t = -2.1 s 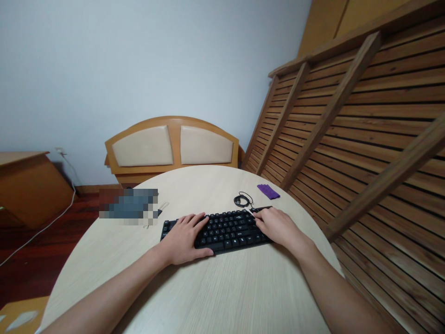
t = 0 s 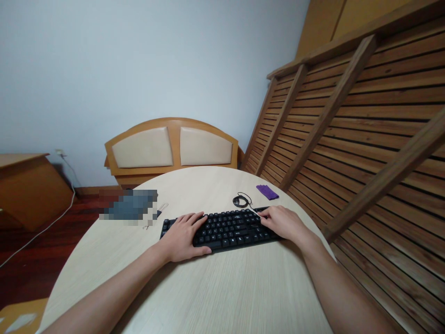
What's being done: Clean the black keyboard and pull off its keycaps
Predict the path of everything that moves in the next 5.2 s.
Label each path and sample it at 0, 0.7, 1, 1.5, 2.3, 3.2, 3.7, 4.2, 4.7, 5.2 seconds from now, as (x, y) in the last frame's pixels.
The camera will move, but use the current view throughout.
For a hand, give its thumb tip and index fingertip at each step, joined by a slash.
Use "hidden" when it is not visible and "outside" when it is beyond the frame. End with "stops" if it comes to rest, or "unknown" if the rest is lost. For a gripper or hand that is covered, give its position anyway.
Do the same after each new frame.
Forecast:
right hand: (264, 218)/(257, 217) (259, 213)/(255, 211) (258, 214)/(251, 213) (269, 210)/(263, 209) (265, 210)/(258, 209) (257, 210)/(250, 209) (256, 213)/(251, 213) (267, 209)/(262, 210) (269, 213)/(266, 214) (257, 214)/(253, 215)

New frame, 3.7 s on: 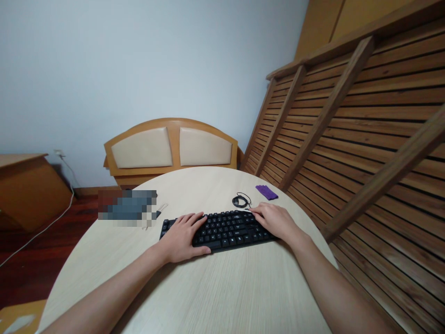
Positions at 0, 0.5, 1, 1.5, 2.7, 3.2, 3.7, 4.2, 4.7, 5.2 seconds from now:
black keyboard: (225, 229) (225, 229) (225, 229) (225, 229) (225, 229) (226, 230) (243, 227) stops
white and brown toothbrush: (251, 211) (262, 208) (262, 212) (254, 213) (196, 222) (186, 213) (187, 222) (176, 224) (171, 225) (183, 222)
left hand: (210, 252)/(209, 218) (211, 252)/(208, 218) (210, 252)/(208, 218) (210, 252)/(208, 217) (201, 210)/(201, 219) (183, 217)/(190, 217) (185, 221)/(190, 225) (174, 223)/(174, 227) (169, 227)/(169, 229) (181, 222)/(183, 226)
right hand: (255, 213)/(250, 214) (266, 210)/(261, 211) (268, 213)/(265, 215) (257, 214)/(252, 215) (211, 248)/(204, 230) (220, 252)/(213, 230) (240, 245)/(232, 227) stops

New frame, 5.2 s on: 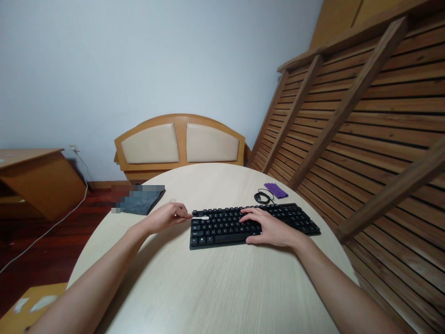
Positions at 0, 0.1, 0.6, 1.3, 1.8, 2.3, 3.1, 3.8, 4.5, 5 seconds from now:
black keyboard: (253, 225) (253, 224) (253, 224) (252, 224) (250, 225) (248, 226) (239, 229) stops
white and brown toothbrush: (192, 218) (190, 217) (202, 218) (196, 217) (210, 218) (203, 218) (213, 219) (215, 219) (228, 218) (240, 218)
left hand: (189, 218)/(192, 222) (186, 218)/(190, 222) (194, 218)/(202, 220) (189, 218)/(195, 221) (203, 219)/(209, 221) (195, 218)/(201, 220) (199, 221)/(212, 222) (201, 221)/(213, 221) (215, 218)/(227, 220) (228, 220)/(238, 220)
right hand: (248, 243)/(241, 224) (248, 243)/(241, 224) (248, 243)/(241, 224) (250, 245)/(242, 211) unknown

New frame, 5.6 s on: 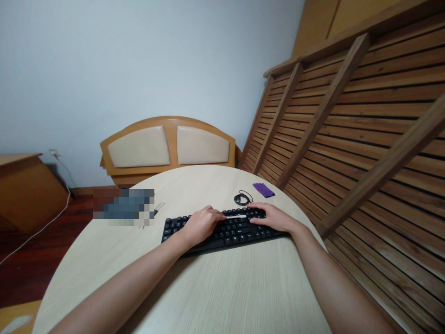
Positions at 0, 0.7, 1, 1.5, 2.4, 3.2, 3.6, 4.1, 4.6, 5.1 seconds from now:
white and brown toothbrush: (229, 217) (207, 220) (208, 221) (207, 224) (231, 223) (223, 224) (208, 226) (189, 228) (175, 230) (166, 230)
left hand: (217, 219)/(228, 220) (194, 220)/(204, 222) (195, 223)/(205, 223) (193, 226)/(205, 228) (219, 227)/(228, 226) (212, 227)/(220, 228) (192, 228)/(204, 229) (171, 231)/(184, 233) (165, 231)/(166, 234) (155, 232)/(156, 236)

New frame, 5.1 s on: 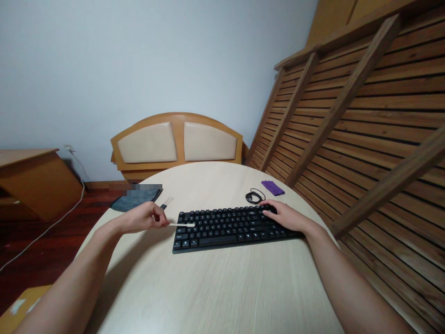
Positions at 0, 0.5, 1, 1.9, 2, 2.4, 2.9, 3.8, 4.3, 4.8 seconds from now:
white and brown toothbrush: (175, 225) (168, 225) (167, 228) (166, 233) (165, 233) (179, 233) (171, 234) (192, 230) (208, 230) (203, 229)
left hand: (165, 226)/(166, 230) (156, 226)/(157, 230) (154, 232)/(156, 231) (154, 235)/(154, 235) (155, 236)/(154, 236) (168, 237)/(167, 236) (163, 238)/(160, 237) (185, 230)/(184, 233) (201, 230)/(202, 235) (192, 230)/(196, 233)

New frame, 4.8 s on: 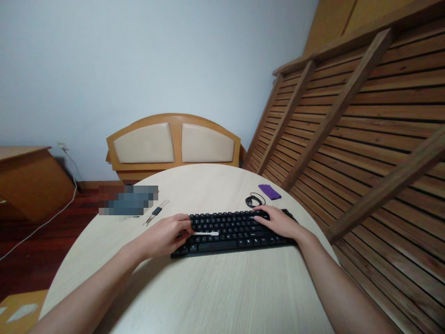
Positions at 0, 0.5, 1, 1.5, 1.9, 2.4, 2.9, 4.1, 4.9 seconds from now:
white and brown toothbrush: (198, 234) (207, 233) (203, 233) (216, 234) (225, 232) (240, 231) (242, 232) (246, 224) (215, 226)
left hand: (187, 235)/(191, 237) (198, 233)/(202, 238) (189, 235)/(199, 235) (201, 237)/(214, 235) (210, 238)/(222, 235) (228, 238)/(236, 235) (229, 236)/(238, 236) (237, 231)/(243, 226) (201, 228)/(212, 229)

